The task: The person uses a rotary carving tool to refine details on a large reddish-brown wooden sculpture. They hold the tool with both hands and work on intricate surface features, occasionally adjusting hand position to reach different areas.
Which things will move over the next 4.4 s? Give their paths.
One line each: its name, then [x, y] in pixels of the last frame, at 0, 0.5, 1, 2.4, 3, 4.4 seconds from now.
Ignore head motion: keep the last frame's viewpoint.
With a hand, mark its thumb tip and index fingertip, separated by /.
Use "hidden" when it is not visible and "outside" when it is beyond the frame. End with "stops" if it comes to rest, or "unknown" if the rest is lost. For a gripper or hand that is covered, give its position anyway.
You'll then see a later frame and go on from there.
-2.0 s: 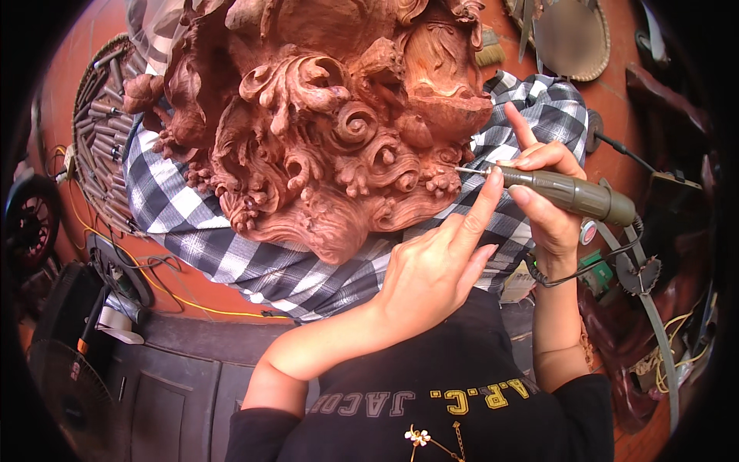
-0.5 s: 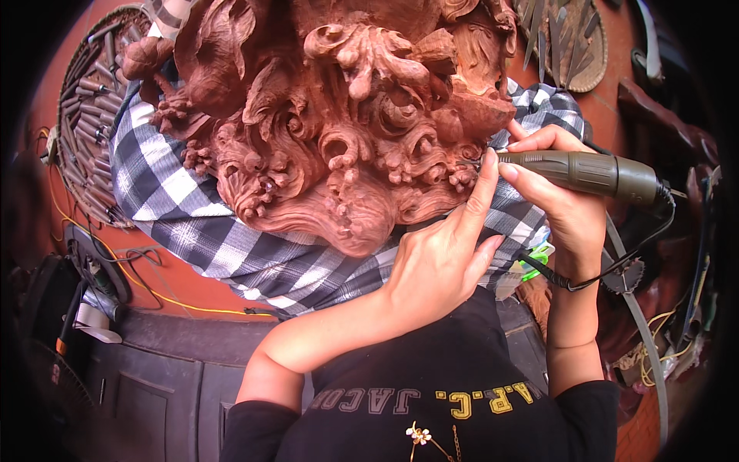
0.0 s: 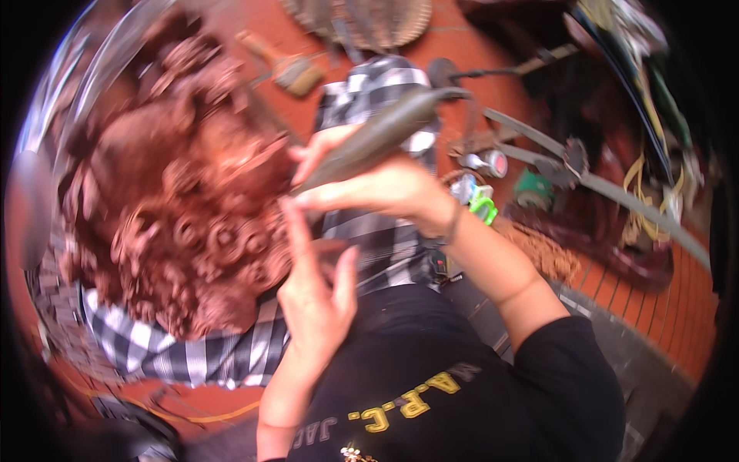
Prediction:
olive green rotary carving tool: [367, 141] [344, 159] [319, 154] [321, 157] stops
left hand: [345, 253]/[278, 204] [325, 246]/[280, 196] [307, 237]/[268, 192] [310, 237]/[267, 195] [310, 242]/[267, 201] [317, 244]/[276, 196]
right hand: [303, 207]/[303, 185] [290, 199]/[292, 179] [269, 192]/[266, 170] [284, 203]/[277, 181] [276, 203]/[270, 179] [286, 202]/[275, 179]

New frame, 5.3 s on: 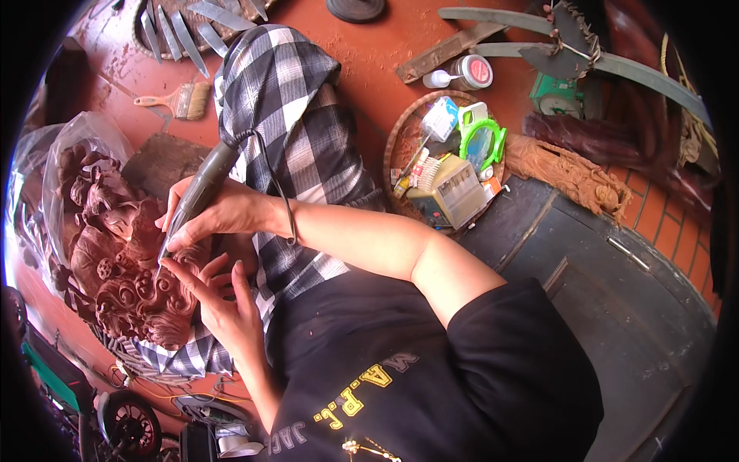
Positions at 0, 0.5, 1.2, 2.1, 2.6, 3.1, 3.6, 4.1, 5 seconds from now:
olive green rotary carving tool: [200, 192] [205, 183] [216, 178] [210, 181] [222, 181] [241, 379] [177, 329] [181, 306] [180, 304]
left hand: [235, 265]/[161, 259] [245, 257]/[170, 248] [262, 247]/[187, 221] [261, 249]/[184, 227] [263, 251]/[193, 220] [199, 309]/[182, 302] [162, 340]/[160, 338] [178, 311]/[174, 313] [177, 303]/[169, 307]
right hand: [178, 250]/[175, 229] [184, 232]/[176, 216] [199, 211]/[197, 197] [196, 218]/[193, 201] [203, 210]/[202, 197] [195, 361]/[184, 350] [158, 407]/[155, 392] [169, 387]/[158, 363] [160, 372]/[154, 355]

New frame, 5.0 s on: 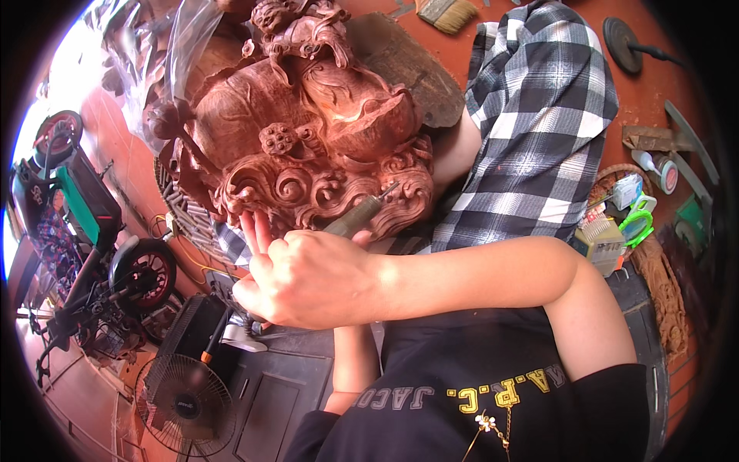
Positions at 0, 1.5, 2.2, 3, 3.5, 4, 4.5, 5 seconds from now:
olive green rotary carving tool: [343, 228] [530, 136] [491, 129] [495, 128] [492, 135] [522, 241] [511, 260] [513, 267]
left hand: [342, 226]/[318, 220] [537, 229]/[547, 183] [526, 223]/[483, 138] unknown
right hand: [269, 297]/[270, 273] [521, 149]/[486, 119] [484, 133]/[466, 121] [477, 142]/[463, 122] [471, 150]/[461, 129] [461, 232]/[480, 202] [460, 246]/[465, 208] [461, 238]/[479, 210]

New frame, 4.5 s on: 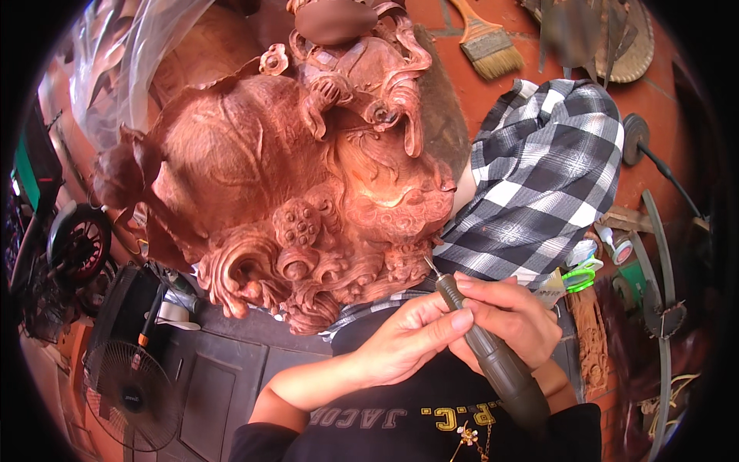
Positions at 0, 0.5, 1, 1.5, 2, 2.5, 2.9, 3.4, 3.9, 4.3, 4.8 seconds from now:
olive green rotary carving tool: [490, 350] [490, 356] [483, 359] [479, 356] [486, 361] [500, 374] [499, 357] [500, 354] [499, 354] [504, 351] [509, 358]
left hand: [454, 315]/[487, 308] [462, 319]/[489, 319] [456, 324]/[485, 319] [451, 314]/[481, 313] [451, 331]/[483, 334] [475, 342]/[494, 358] [468, 311]/[489, 324] [465, 304]/[474, 321] [461, 303]/[481, 317] [459, 307]/[482, 325] [470, 312]/[495, 322]
right hand: [447, 325]/[464, 302] [451, 321]/[473, 302] [445, 325]/[467, 303] [436, 321]/[461, 302] [435, 339]/[460, 309] [457, 302]/[476, 301] [446, 290]/[466, 284] [443, 286]/[466, 286] [439, 290]/[460, 282] [433, 296]/[454, 284] [442, 293]/[465, 289]

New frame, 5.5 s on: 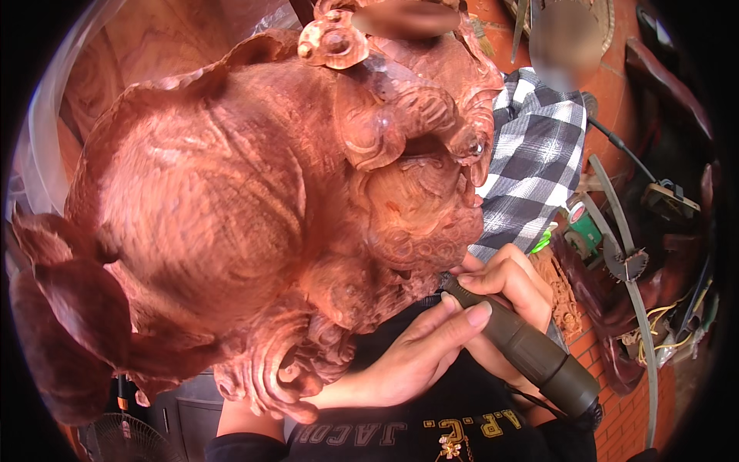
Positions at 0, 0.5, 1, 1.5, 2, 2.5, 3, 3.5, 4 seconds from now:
olive green rotary carving tool: [522, 342] [528, 336] [533, 330] [525, 341] [527, 333] [525, 336] [534, 323] [539, 318] [545, 310]
left hand: [470, 316]/[488, 300] [472, 313]/[492, 292] [482, 319]/[500, 327] [476, 319]/[498, 320] [479, 319]/[493, 333] [477, 310]/[496, 316] [483, 302]/[504, 310] [480, 308]/[503, 292] [474, 296]/[516, 280]
right hand: [445, 293]/[472, 287] [443, 303]/[467, 288] [443, 311]/[468, 294] [445, 299]/[468, 288] [442, 308]/[467, 298] stops

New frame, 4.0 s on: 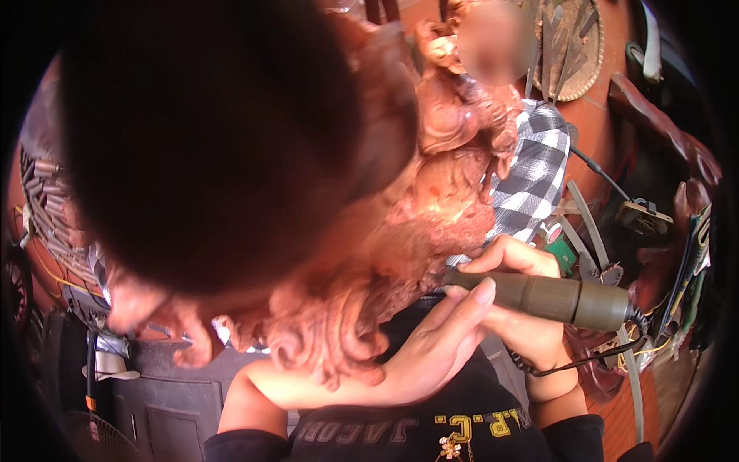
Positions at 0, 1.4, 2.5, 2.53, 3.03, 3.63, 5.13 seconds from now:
olive green rotary carving tool: [543, 297] [557, 289] [556, 322] [555, 323] [569, 317] [561, 314] [550, 279]
left hand: [482, 286]/[514, 276] [483, 272]/[525, 260] [473, 295]/[510, 283] [473, 296]/[511, 284] [491, 308]/[513, 299] [478, 297]/[512, 286] [492, 292]/[525, 252]
right hand: [450, 298]/[472, 281] [455, 283]/[478, 268] [453, 302]/[480, 289] [454, 304]/[481, 291] [456, 301]/[485, 289] [454, 291]/[481, 280] [454, 281]/[476, 268]

